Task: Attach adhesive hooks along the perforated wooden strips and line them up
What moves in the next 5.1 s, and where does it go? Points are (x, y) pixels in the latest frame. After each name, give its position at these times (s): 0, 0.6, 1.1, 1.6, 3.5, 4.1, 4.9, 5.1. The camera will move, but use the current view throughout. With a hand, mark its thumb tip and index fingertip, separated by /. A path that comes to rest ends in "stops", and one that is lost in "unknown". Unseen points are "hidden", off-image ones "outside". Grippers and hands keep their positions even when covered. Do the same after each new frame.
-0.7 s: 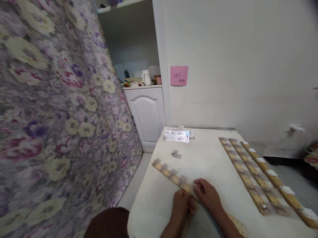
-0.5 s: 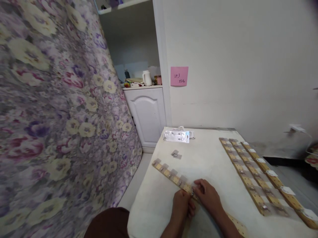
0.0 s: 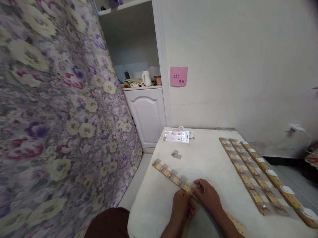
perforated wooden strip: (188, 189) (188, 189) (188, 189) (188, 188) (181, 184) (181, 184) (183, 185) (183, 186)
clear adhesive hook: (193, 190) (193, 189) (193, 189) (185, 181) stops
clear adhesive hook: (175, 153) (175, 153) (175, 153) (175, 153) (194, 158) (208, 178) (204, 199) (202, 196)
clear adhesive hook: (179, 156) (179, 156) (179, 156) (179, 156) (194, 160) (205, 177) (208, 179) (208, 179)
left hand: (190, 192)/(192, 201) (191, 191)/(192, 201) (190, 190)/(191, 197) (186, 189)/(187, 197) (181, 192)/(180, 195) (179, 192)/(178, 197) (201, 199)/(196, 205) (197, 199)/(193, 204)
right hand: (195, 189)/(195, 184) (195, 189)/(195, 183) (195, 189)/(193, 180) (208, 209)/(206, 200) (195, 159)/(194, 161) (214, 183)/(212, 185) (209, 195)/(204, 194) (209, 193)/(208, 193)

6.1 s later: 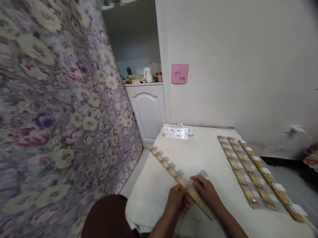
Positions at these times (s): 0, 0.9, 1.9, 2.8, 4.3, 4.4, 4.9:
left hand: (187, 191)/(186, 193) (187, 189)/(188, 194) (186, 188)/(189, 194) (186, 187)/(189, 194) (185, 184)/(185, 192) stops
right hand: (196, 183)/(191, 179) (194, 184)/(191, 178) (194, 185)/(191, 178) (191, 184)/(191, 179) (203, 177)/(199, 173) (202, 176)/(199, 175) (203, 177)/(202, 179)

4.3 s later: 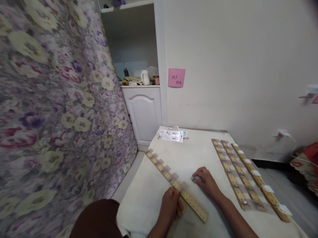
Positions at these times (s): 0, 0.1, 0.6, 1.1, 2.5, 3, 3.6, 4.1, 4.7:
clear adhesive hook: (195, 178) (194, 178) (197, 177) (196, 197) (197, 199) stops
left hand: (179, 188)/(179, 196) (178, 188)/(179, 196) (178, 189)/(178, 197) (187, 204)/(189, 210) (194, 202)/(195, 215) (194, 202)/(195, 214) (194, 202)/(196, 215) (193, 202)/(195, 214) (193, 201)/(195, 213)
right hand: (197, 180)/(193, 177) (196, 179)/(193, 178) (197, 181)/(196, 182) (200, 203)/(198, 205) (199, 203)/(199, 198) stops

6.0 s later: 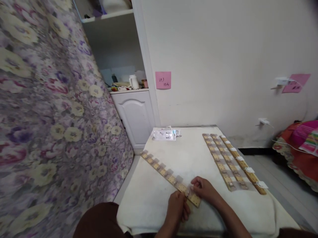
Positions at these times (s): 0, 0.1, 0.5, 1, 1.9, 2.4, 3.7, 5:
clear adhesive hook: (178, 181) (178, 181) (178, 181) (178, 181) (178, 181) (176, 178) (212, 152) (212, 152)
left hand: (183, 192)/(187, 199) (185, 192)/(187, 199) (187, 190)/(188, 201) (176, 191)/(177, 195) (174, 184)/(176, 187) (174, 185)/(176, 186) (171, 189)/(172, 190) (173, 189)/(172, 186)
right hand: (192, 188)/(193, 186) (192, 190)/(192, 186) (191, 191)/(192, 186) (191, 189)/(191, 186) (191, 181)/(190, 180) (177, 180)/(177, 175) (194, 205)/(195, 198) unknown

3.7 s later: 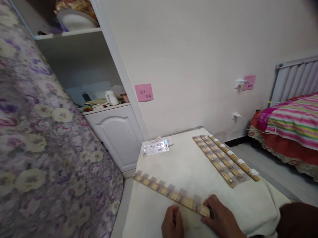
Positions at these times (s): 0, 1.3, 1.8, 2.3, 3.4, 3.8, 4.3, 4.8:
perforated wooden strip: (172, 195) (174, 197) (197, 170) (202, 163) stops
left hand: (179, 211)/(180, 211) (182, 210)/(180, 206) (203, 179)/(203, 177) (207, 172)/(207, 170) (208, 172)/(208, 169) (209, 170)/(209, 168) (207, 175)/(209, 171) (206, 175)/(210, 171)

